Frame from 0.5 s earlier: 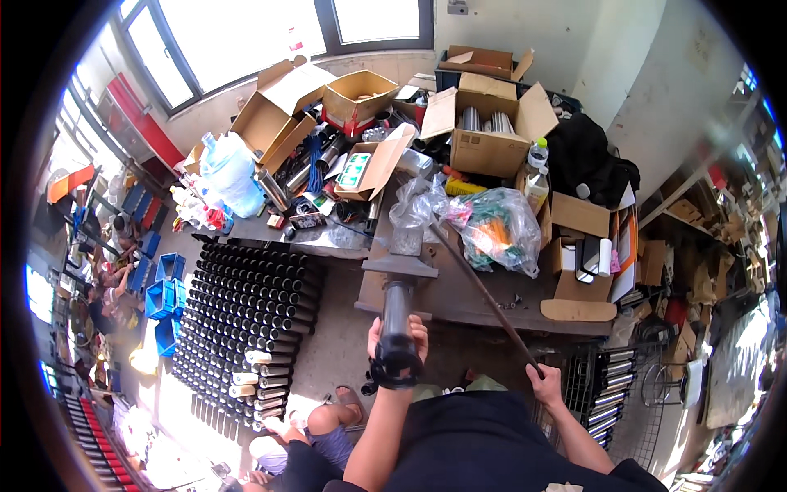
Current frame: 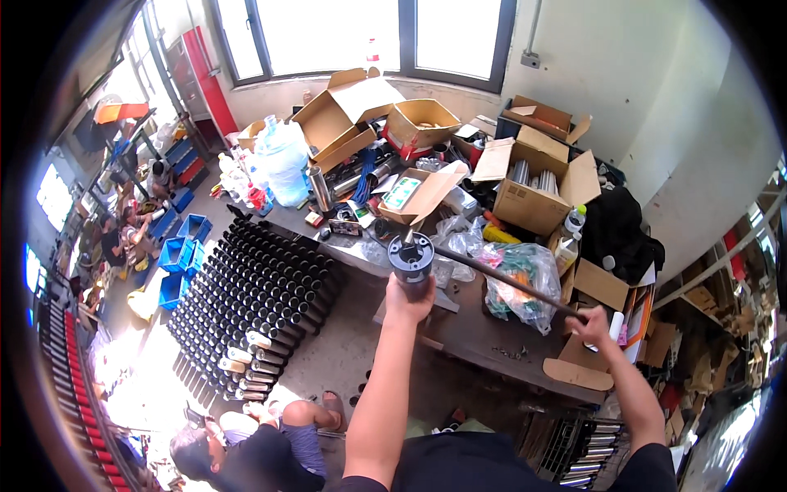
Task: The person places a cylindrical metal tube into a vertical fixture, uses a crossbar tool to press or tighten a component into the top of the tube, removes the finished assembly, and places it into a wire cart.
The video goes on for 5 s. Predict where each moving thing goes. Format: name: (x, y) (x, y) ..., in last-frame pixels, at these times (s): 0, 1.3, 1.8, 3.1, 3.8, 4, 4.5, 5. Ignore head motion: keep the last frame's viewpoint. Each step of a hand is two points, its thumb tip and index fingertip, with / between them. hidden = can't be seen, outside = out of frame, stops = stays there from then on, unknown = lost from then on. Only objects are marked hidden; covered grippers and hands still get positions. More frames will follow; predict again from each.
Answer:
stainless steel tube with black end caps: (412, 271) (401, 276) (401, 274) (443, 312) (432, 316) (416, 311) (422, 314) (414, 313)
long dark metal bar: (507, 282) (502, 282) (502, 286) (481, 343) stops
left hand: (401, 267)/(414, 263) (400, 270)/(412, 274) (400, 273)/(410, 276) (415, 351)/(472, 336) (400, 302)/(452, 316) (389, 299)/(441, 284) (394, 301)/(439, 306) (383, 305)/(433, 316)
right hand: (568, 321)/(578, 326) (582, 274)/(584, 290) (581, 283)/(582, 297) (498, 407)/(499, 411) (496, 414)/(498, 418) (490, 416)/(494, 420) (494, 417)/(496, 421) (488, 430)/(492, 432)

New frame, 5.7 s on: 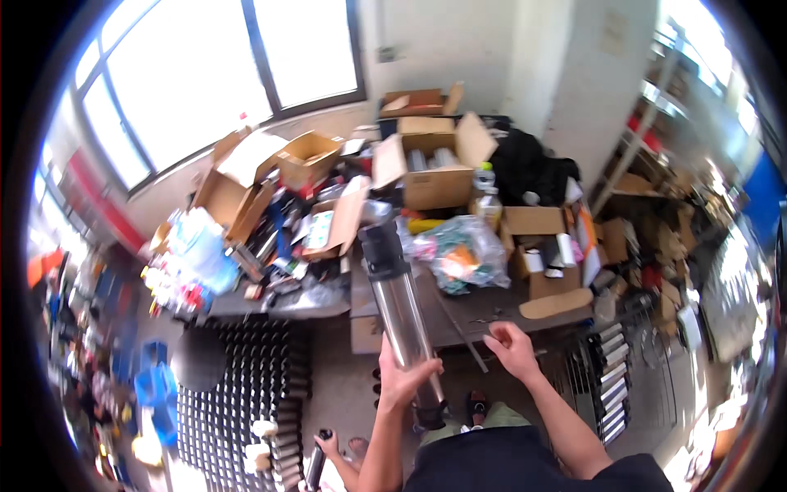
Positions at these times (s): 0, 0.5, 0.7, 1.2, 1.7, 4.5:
stainless steel tube with black end caps: (401, 320) (588, 359) (634, 356) (618, 417) (609, 405) hidden
left hand: (437, 360)/(418, 331) (569, 390)/(569, 354) (632, 374)/(630, 360) (582, 391)/(576, 392) (570, 413)/(561, 417) unknown
right hand: (490, 341)/(496, 330) (618, 317)/(615, 307) (630, 372)/(625, 357) (607, 421)/(611, 429) (597, 413)/(606, 414) (536, 393)/(537, 392)

